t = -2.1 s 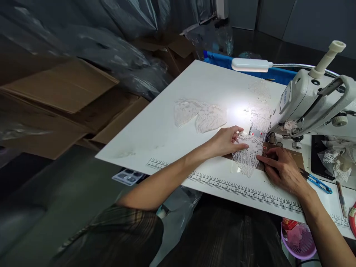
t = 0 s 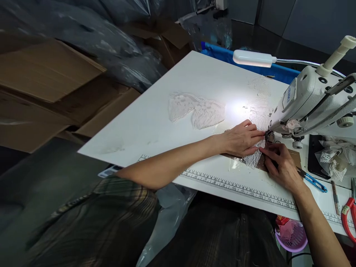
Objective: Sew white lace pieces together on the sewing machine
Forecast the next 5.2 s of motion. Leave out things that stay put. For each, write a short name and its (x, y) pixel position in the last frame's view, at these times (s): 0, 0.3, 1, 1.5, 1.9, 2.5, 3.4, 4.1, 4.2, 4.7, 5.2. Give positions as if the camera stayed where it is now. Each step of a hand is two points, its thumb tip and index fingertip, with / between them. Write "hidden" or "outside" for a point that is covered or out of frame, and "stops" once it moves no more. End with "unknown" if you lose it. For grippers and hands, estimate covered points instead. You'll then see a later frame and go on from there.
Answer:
white lace piece: (253, 152) (254, 151) (256, 149) (257, 147) (258, 144) (257, 138) (258, 138) stops
left hand: (258, 148)/(263, 142) (258, 147)/(263, 141) (259, 147)/(264, 139) (261, 143)/(260, 143) (259, 147)/(260, 141) (265, 125)/(262, 119) (262, 148)/(262, 144) (260, 148)/(258, 150) (259, 148)/(258, 150) (259, 148)/(255, 151) (259, 149)/(255, 151)
right hand: (266, 157)/(257, 149) (266, 156)/(258, 149) (267, 155)/(258, 149) (267, 153)/(260, 144) (266, 151)/(260, 143) (267, 153)/(261, 143) (264, 148)/(264, 149) (265, 160)/(256, 154) (265, 160)/(256, 154) (274, 150)/(264, 142) (271, 150)/(262, 142)

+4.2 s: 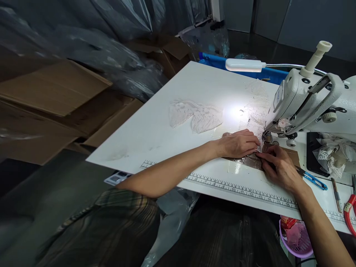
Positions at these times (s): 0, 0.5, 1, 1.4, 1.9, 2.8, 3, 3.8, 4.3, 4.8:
white lace piece: (258, 139) (258, 138) (258, 139) (258, 135) (258, 130) (257, 124) (257, 121) (258, 120) (258, 122) (255, 121)
left hand: (257, 148)/(256, 150) (256, 148)/(254, 152) (256, 149)/(253, 152) (253, 157)/(252, 154) (254, 157)/(253, 152) (256, 155)/(256, 144) (256, 154)/(258, 142) (258, 150)/(265, 133) (266, 117)/(264, 117) (259, 117)/(261, 108)
right hand: (263, 160)/(254, 154) (271, 150)/(262, 143) (269, 150)/(260, 143) (268, 153)/(259, 147) (268, 151)/(260, 142) (267, 152)/(261, 141) (274, 148)/(268, 141) (274, 144)/(273, 141) (271, 147)/(268, 140) (271, 146)/(268, 140)

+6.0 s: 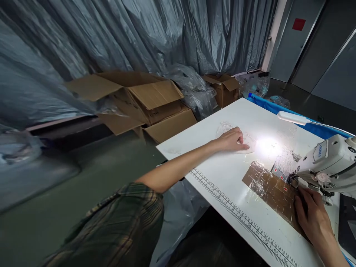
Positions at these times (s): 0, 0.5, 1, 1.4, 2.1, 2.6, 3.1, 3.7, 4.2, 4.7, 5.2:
white lace piece: (235, 137) (236, 139) (285, 201) (277, 219) (282, 194) (281, 193) (281, 193) (269, 186) (270, 188) stops
left hand: (247, 145)/(240, 144) (242, 142)/(236, 146) (285, 194)/(276, 195) (285, 204)/(288, 190) (271, 196)/(270, 191) (278, 170)/(276, 169) (283, 171)/(275, 177) (273, 184)/(273, 169) (275, 190)/(273, 172) (271, 191)/(271, 174) (270, 188)/(272, 173)
right hand: (297, 196)/(294, 187) (296, 195)/(294, 185) (283, 212)/(285, 197) (280, 232)/(281, 232) (298, 193)/(299, 193) (319, 187)/(305, 194) (292, 191)/(293, 189) (285, 197)/(278, 185) (286, 197)/(279, 184) (286, 198)/(279, 185) (287, 200)/(278, 186)

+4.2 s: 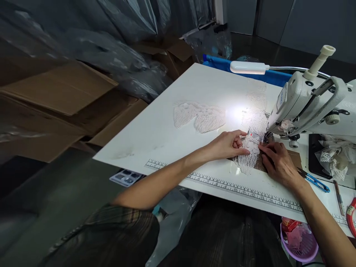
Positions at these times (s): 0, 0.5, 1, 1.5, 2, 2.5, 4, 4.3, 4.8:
left hand: (251, 152)/(249, 137) (248, 155)/(248, 139) (247, 153)/(248, 139) (245, 152)/(247, 137) (245, 153)/(247, 137) (247, 153)/(247, 138) (255, 151)/(255, 148) (256, 150)/(258, 146) (258, 148)/(263, 143)
right hand: (264, 155)/(256, 146) (264, 156)/(257, 147) (265, 157)/(256, 148) (264, 162)/(253, 154) (268, 158)/(258, 150) (265, 161)/(254, 155) (265, 161)/(254, 154) (266, 161)/(255, 153) (266, 158)/(258, 150)

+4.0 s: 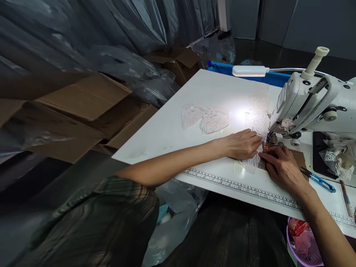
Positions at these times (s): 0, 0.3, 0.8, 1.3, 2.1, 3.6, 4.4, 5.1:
white lace piece: (251, 154) (252, 154) (255, 151) (257, 150) (259, 150) (262, 142) stops
left hand: (258, 150)/(258, 148) (259, 150)/(260, 145) (260, 148)/(266, 143) (261, 148)/(267, 143) (259, 152)/(262, 149) (261, 152)/(261, 151) (263, 142)/(263, 146) (263, 150)/(258, 154)
right hand: (268, 160)/(257, 154) (269, 160)/(258, 153) (269, 157)/(261, 150) (269, 156)/(261, 150) (269, 155)/(262, 147) (277, 151)/(275, 141) (270, 159)/(261, 151) (273, 153)/(264, 148)

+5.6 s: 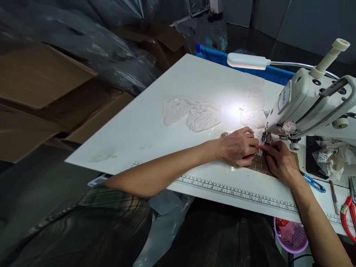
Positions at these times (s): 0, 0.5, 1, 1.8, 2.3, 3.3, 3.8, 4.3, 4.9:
white lace piece: (258, 138) (257, 131) (258, 126) (257, 124) stops
white lace piece: (192, 113) (192, 113) (192, 113) (192, 113) (192, 113) (192, 113) (195, 111) (249, 147) (261, 151)
left hand: (253, 156)/(253, 155) (253, 154)/(256, 149) (255, 153)/(258, 145) (257, 152)/(260, 142) (257, 146)/(262, 138) (220, 116)/(212, 114) (212, 115)/(209, 124) (241, 128)/(244, 128) (240, 137)/(241, 131)
right hand: (267, 154)/(258, 145) (268, 154)/(259, 145) (267, 154)/(260, 144) (275, 145)/(273, 143) (272, 151)/(268, 145) (269, 152)/(268, 146) (269, 153)/(266, 147) (262, 155)/(262, 148) (280, 148)/(289, 157)

